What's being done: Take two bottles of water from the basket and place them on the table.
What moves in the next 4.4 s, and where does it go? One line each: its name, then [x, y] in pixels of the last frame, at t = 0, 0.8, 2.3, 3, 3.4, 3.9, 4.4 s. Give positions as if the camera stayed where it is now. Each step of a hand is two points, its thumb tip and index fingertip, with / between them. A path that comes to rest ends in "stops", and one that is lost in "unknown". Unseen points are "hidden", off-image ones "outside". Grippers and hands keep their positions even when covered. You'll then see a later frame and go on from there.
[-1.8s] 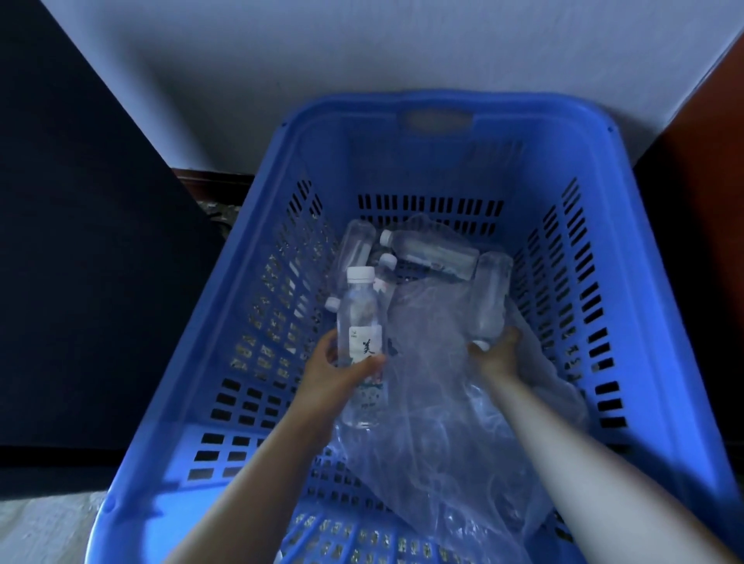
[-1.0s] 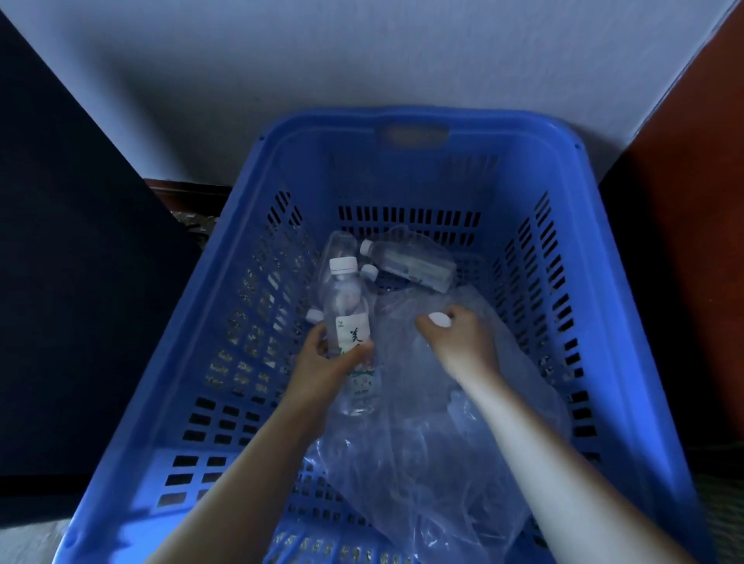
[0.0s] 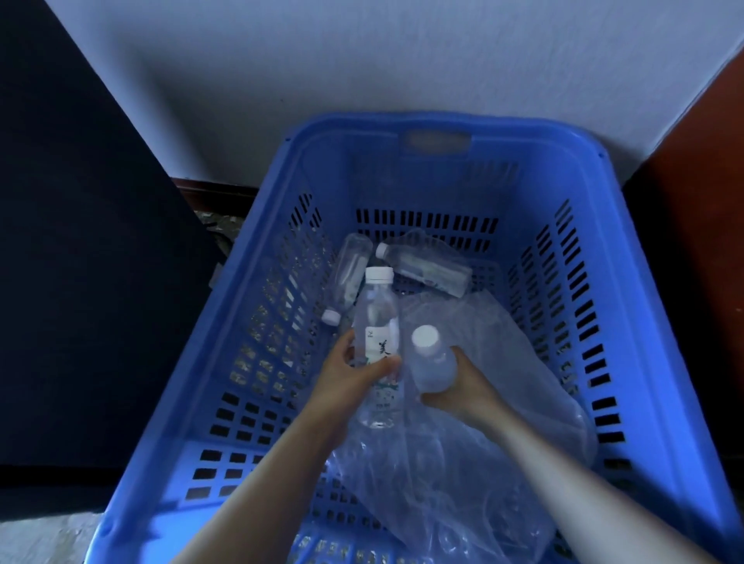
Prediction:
clear water bottle with white cap: [379, 347] [381, 41] hidden hidden hidden hidden hidden
left hand: [398, 356]/[383, 330] outside/[459, 60] unknown

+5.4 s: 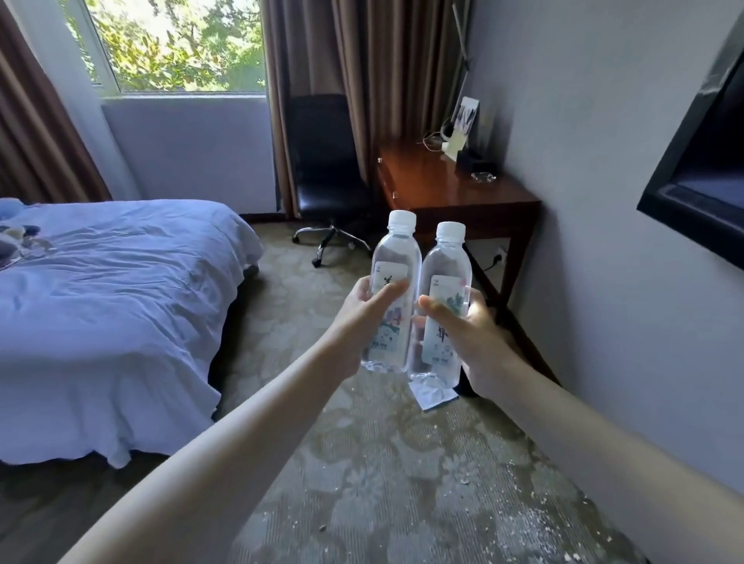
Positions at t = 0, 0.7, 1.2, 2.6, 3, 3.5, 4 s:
clear water bottle with white cap: [392, 293] [410, 202] [396, 173] [435, 145] [459, 149] [482, 157] [491, 161]
clear water bottle with white cap: [443, 306] [439, 212] [418, 182] [446, 152] [468, 156] [490, 164] [499, 168]
left hand: [409, 282]/[399, 284] [418, 196]/[414, 198] [402, 169]/[400, 171] [439, 139]/[442, 145] [462, 145]/[467, 152] [482, 158]/[488, 160] [489, 165]/[499, 162]
right hand: [416, 299]/[440, 287] [421, 201]/[431, 207] [404, 172]/[414, 179] [440, 145]/[451, 150] [463, 151]/[475, 155] [482, 162]/[497, 163] [489, 166]/[505, 168]

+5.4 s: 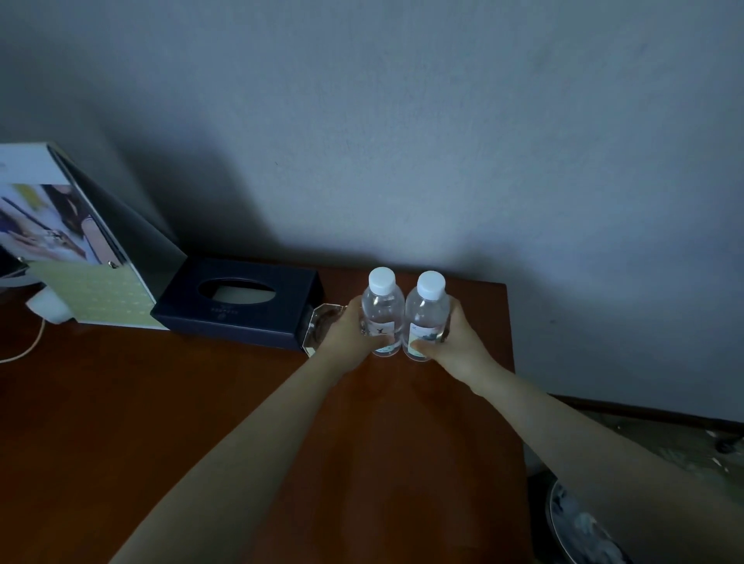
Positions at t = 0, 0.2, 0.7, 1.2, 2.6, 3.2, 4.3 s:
left hand: [393, 341]/[373, 298] [380, 337]/[360, 320] [450, 380]/[440, 375] [702, 484]/[682, 464] outside unknown
right hand: [415, 343]/[424, 300] [428, 349]/[450, 293] [545, 377]/[544, 378] outside unknown

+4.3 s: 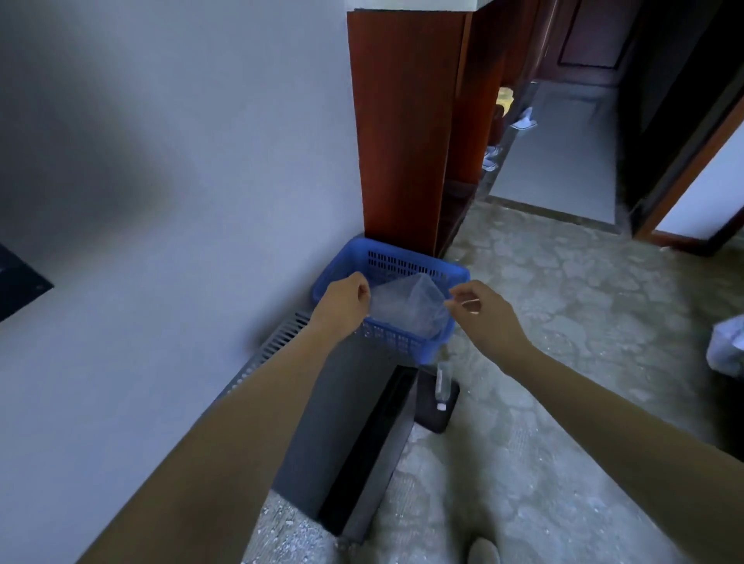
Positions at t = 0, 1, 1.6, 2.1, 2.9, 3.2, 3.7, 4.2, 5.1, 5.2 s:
clear water bottle with white cap: hidden [370, 323] [370, 323] [370, 323] [370, 323] [370, 323] [370, 323] [368, 321] [384, 299] [384, 300]
left hand: [361, 291]/[363, 297] [377, 194]/[380, 201] [410, 189]/[406, 195] [392, 199]/[393, 199] [380, 256]/[368, 257] [388, 300]/[380, 303] [382, 324]/[375, 328] [377, 321]/[368, 333] [367, 329]/[358, 333] [365, 330]/[356, 336]
right hand: [447, 297]/[448, 290] [449, 176]/[445, 170] [454, 154]/[445, 153] [427, 160]/[413, 154] [396, 231]/[382, 223] [396, 267]/[384, 259] [387, 300]/[376, 293] [393, 317]/[385, 314] [383, 307]/[380, 307] [384, 308]/[380, 307]

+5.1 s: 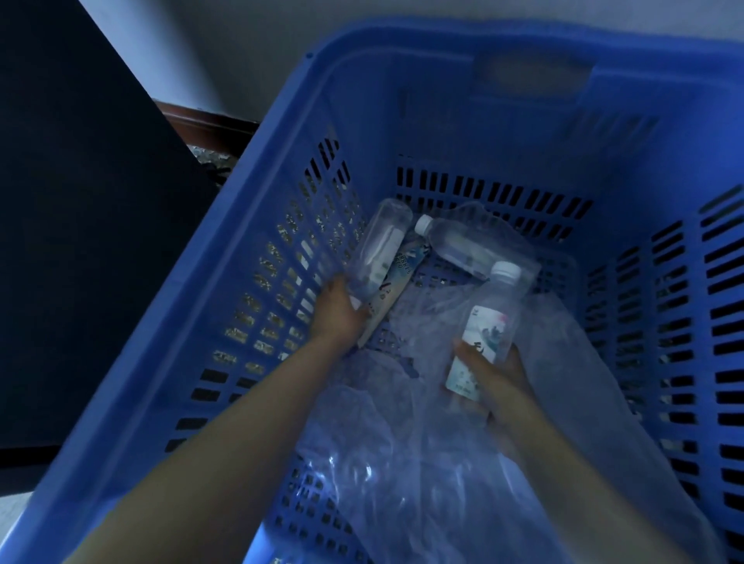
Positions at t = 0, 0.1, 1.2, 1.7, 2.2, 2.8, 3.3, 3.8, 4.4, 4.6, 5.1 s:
clear water bottle with white cap: [485, 337] [483, 338] [526, 311] hidden hidden hidden hidden hidden hidden hidden hidden
clear water bottle with white cap: [379, 250] [380, 250] [394, 269] hidden hidden hidden hidden hidden hidden hidden hidden
left hand: [363, 302]/[352, 281] [361, 297]/[345, 277] [445, 87]/[422, 134] unknown
right hand: [449, 339]/[464, 330] [446, 342]/[463, 332] [616, 435]/[432, 306] unknown

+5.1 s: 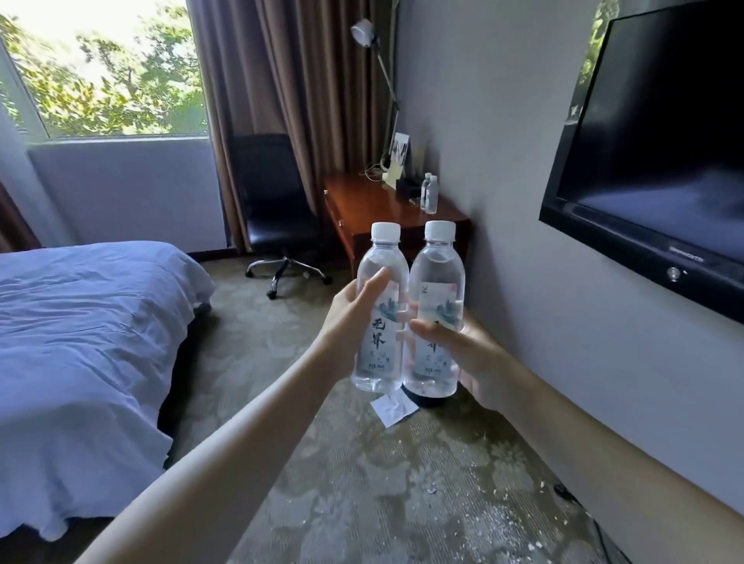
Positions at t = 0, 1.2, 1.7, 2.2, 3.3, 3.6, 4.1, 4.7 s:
clear water bottle with white cap: [435, 312] [357, 194] [363, 181] [388, 179] [432, 195] [439, 201] stops
clear water bottle with white cap: [380, 309] [338, 192] [349, 181] [376, 176] [405, 184] stops
left hand: [395, 269]/[400, 286] [341, 177]/[347, 185] [353, 167]/[357, 177] [380, 164]/[383, 173] [410, 176]/[412, 182] stops
right hand: [402, 332]/[401, 304] [344, 197]/[345, 196] [353, 183]/[354, 183] [379, 178]/[382, 181] [420, 196]/[432, 196] [426, 202]/[441, 203] stops

